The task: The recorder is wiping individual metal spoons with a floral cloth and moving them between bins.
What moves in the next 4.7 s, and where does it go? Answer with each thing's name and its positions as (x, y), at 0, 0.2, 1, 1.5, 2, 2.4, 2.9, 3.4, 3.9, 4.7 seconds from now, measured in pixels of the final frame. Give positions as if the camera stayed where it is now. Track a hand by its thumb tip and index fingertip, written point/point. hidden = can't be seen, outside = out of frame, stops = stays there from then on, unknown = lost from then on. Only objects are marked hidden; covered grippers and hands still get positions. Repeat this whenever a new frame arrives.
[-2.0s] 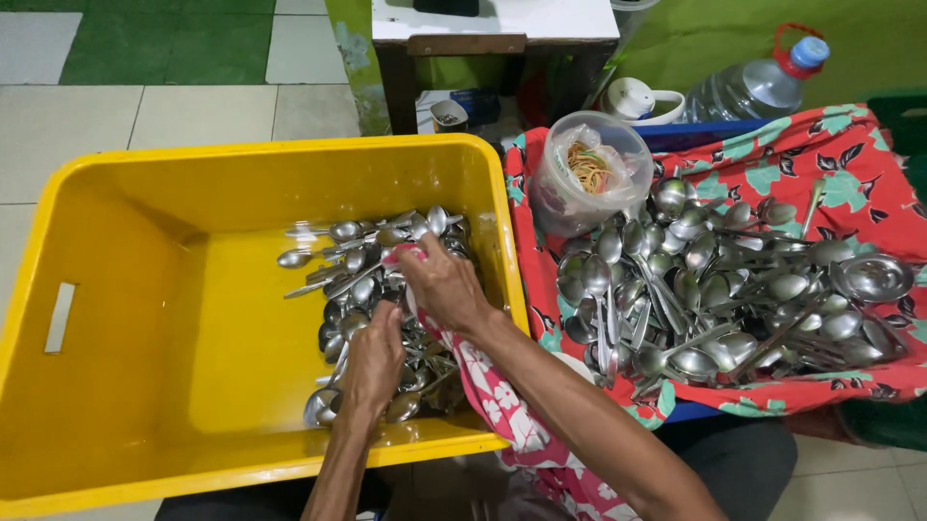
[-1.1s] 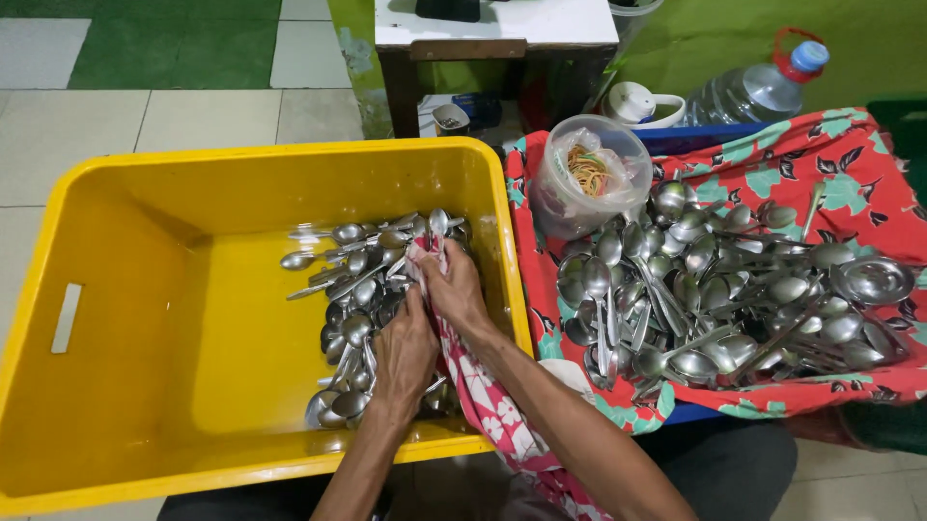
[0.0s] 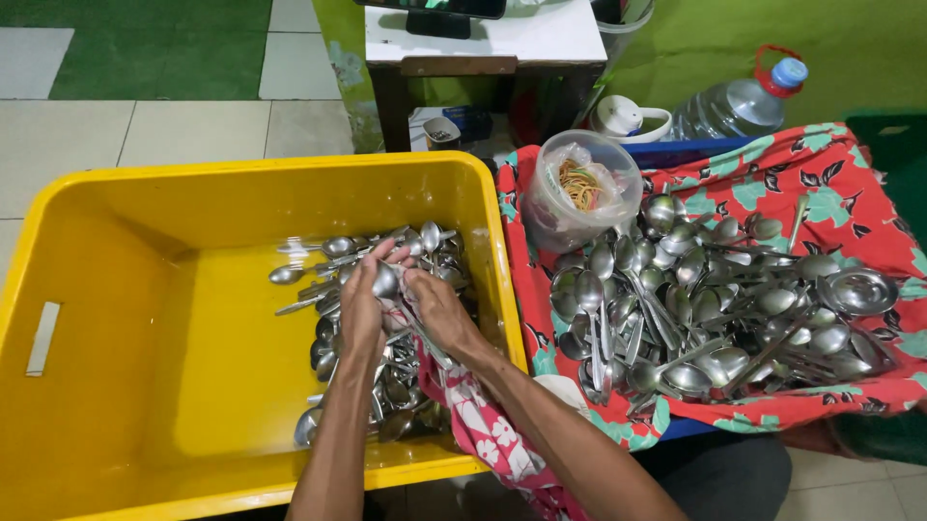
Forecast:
metal spoon: (401, 307) (379, 303) (390, 314) (363, 302) (341, 269) (391, 260) (377, 270) (363, 280) (349, 291) hidden
left hand: (359, 256)/(387, 239) (333, 263)/(359, 249) (342, 258)/(375, 256) (319, 256)/(353, 266) (346, 271)/(343, 256) (396, 296)/(384, 255) (363, 257)/(386, 239) (342, 261)/(381, 244) (328, 275)/(348, 257) (351, 258)/(366, 250)
right hand: (415, 279)/(398, 291) (407, 277)/(399, 266) (402, 289)/(394, 302) (374, 337)/(381, 342) (392, 311)/(395, 326) (406, 271)/(403, 242) (391, 283)/(384, 253) (382, 294)/(366, 267) (380, 332)/(360, 324) (384, 305)/(367, 300)

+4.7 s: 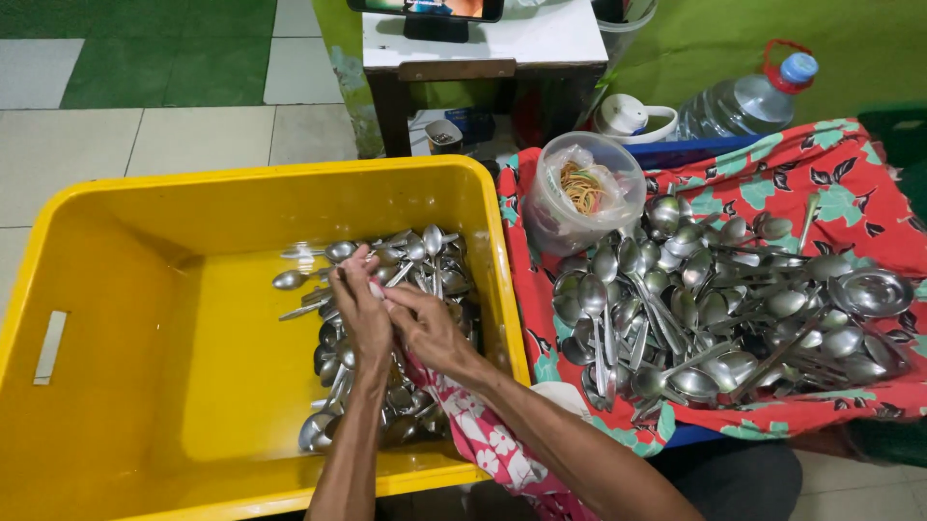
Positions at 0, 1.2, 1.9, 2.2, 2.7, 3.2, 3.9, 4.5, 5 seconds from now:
pink and white floral cloth: (479, 427) (489, 420) (484, 396) (479, 394) (490, 431) (498, 435) (481, 417) (495, 436) (482, 429)
metal spoon: hidden hidden (415, 286) (412, 281) (414, 356) (401, 335) (382, 304) (372, 311) (338, 327)
left hand: (353, 262)/(368, 253) (400, 305)/(415, 287) (420, 311)/(426, 294) (417, 300)/(417, 294) (392, 268)/(414, 254) (352, 277)/(376, 259) (353, 266)/(381, 271) (343, 282)/(365, 300) (278, 274)/(295, 257)
right hand: (386, 308)/(369, 303) (411, 285)/(402, 255) (419, 268)/(431, 236) (418, 264)/(420, 258) (407, 290)/(404, 306) (389, 336)/(369, 313) (390, 297)/(387, 325) (394, 348)/(408, 348) (392, 346)/(400, 370)

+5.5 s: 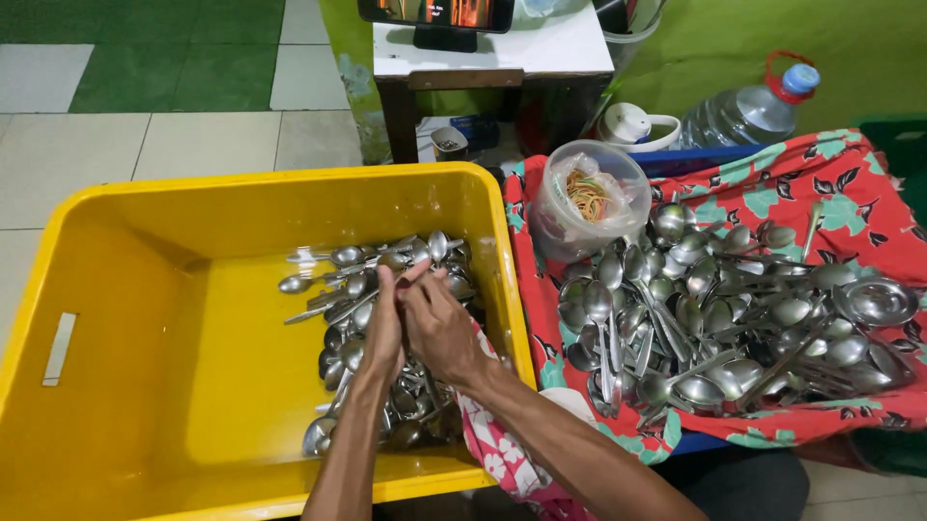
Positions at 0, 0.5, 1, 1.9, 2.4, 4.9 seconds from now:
pink and white floral cloth: (494, 439) (479, 408) (483, 432) (475, 426) (498, 452) outside
metal spoon: (381, 331) (417, 332) (384, 336) (330, 341) hidden hidden
left hand: (384, 263)/(430, 264) (386, 271)/(392, 243) (366, 276)/(370, 255) (264, 286)/(295, 274) (504, 195)/(486, 180) unknown
right hand: (410, 305)/(400, 300) (421, 275)/(409, 269) (400, 297)/(386, 293) (401, 329)/(393, 338) (383, 353)/(395, 333) outside

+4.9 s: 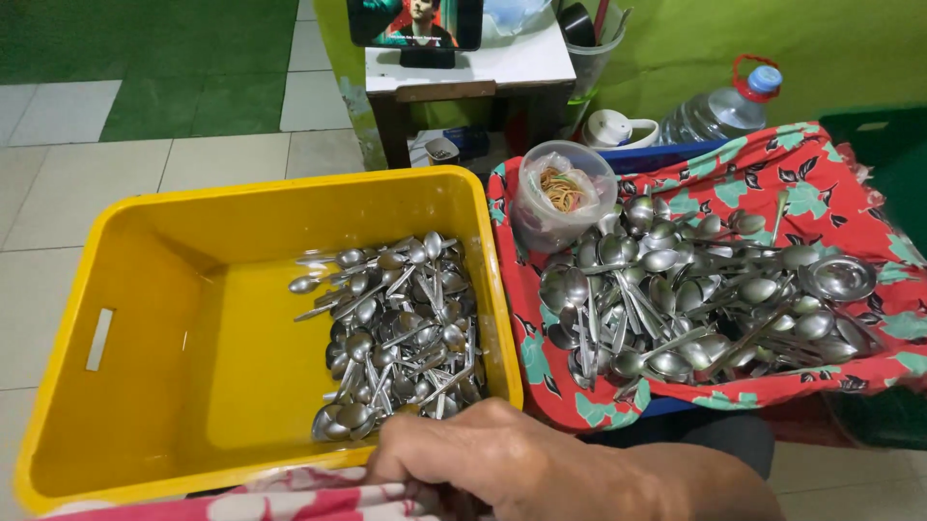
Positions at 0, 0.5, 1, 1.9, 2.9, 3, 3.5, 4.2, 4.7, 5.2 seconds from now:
pink and white floral cloth: (275, 501) (538, 468) (531, 492) (497, 345) (503, 361) (500, 361) (494, 372) (520, 400) (512, 404) (512, 404)
metal spoon: hidden hidden hidden hidden hidden hidden (354, 297) (400, 287) (400, 298) (410, 310)
right hand: outside/(400, 512) (723, 407)/(685, 378) outside/(630, 503) (491, 222)/(478, 230) (514, 223)/(502, 250) (511, 224)/(502, 253) (446, 258)/(430, 259) (459, 277)/(451, 258) (425, 276)/(417, 256) (423, 288)/(412, 274)

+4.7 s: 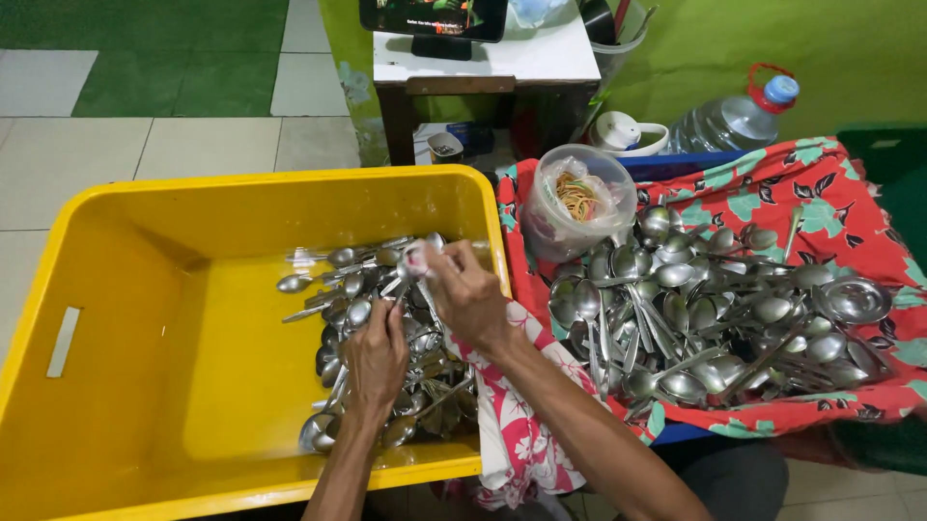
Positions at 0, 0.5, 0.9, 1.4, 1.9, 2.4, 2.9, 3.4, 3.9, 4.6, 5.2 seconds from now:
pink and white floral cloth: (519, 405) (517, 406) (516, 406) (511, 391) (520, 410) (523, 414) (522, 408) (512, 395) (520, 405) (495, 372) (487, 377)
metal spoon: (403, 292) (413, 305) (415, 308) (408, 298) (416, 300) (415, 292) (416, 306) (405, 307) (418, 307) (455, 271) (420, 315)
left hand: (393, 312)/(399, 317) (406, 322)/(413, 333) (405, 324)/(412, 333) (408, 321)/(409, 334) (406, 318)/(423, 336) (404, 323)/(420, 340) (405, 325)/(421, 338) (405, 323)/(411, 335) (405, 327)/(408, 330) (397, 318)/(421, 300) (432, 418)/(474, 418)
right hand: (431, 270)/(423, 249) (427, 283)/(416, 267) (432, 279)/(421, 265) (457, 259)/(451, 246) (435, 276)/(426, 264) (416, 300)/(410, 299) (429, 279)/(423, 272) (459, 262)/(451, 258) (437, 272)/(431, 262) (479, 234)/(462, 242) (436, 255)/(430, 272)

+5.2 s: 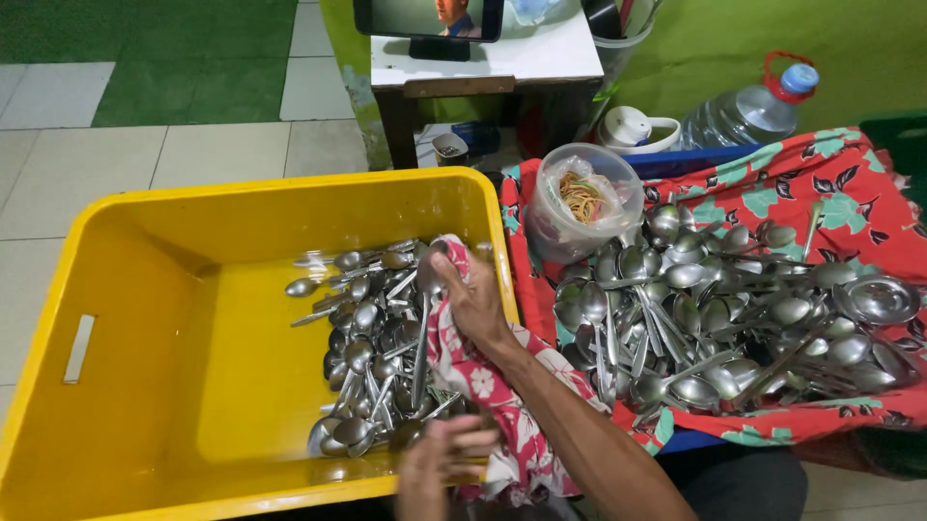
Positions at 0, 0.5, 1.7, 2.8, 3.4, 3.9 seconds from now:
pink and white floral cloth: (492, 384) (511, 410) (510, 419) (490, 377) (489, 377) (627, 377)
metal spoon: (424, 321) (402, 338) (369, 323) (389, 371) (406, 359) (392, 317)
left hand: (437, 426)/(481, 425) (370, 273)/(396, 254) (312, 278)/(332, 276) (414, 296)/(419, 310) (431, 258)/(437, 279) (346, 251)/(358, 238)
right hand: (439, 260)/(434, 277) (418, 287)/(422, 275) (395, 352)/(419, 361) (474, 258)/(470, 278) (481, 271)/(450, 267) (677, 316)/(649, 301)

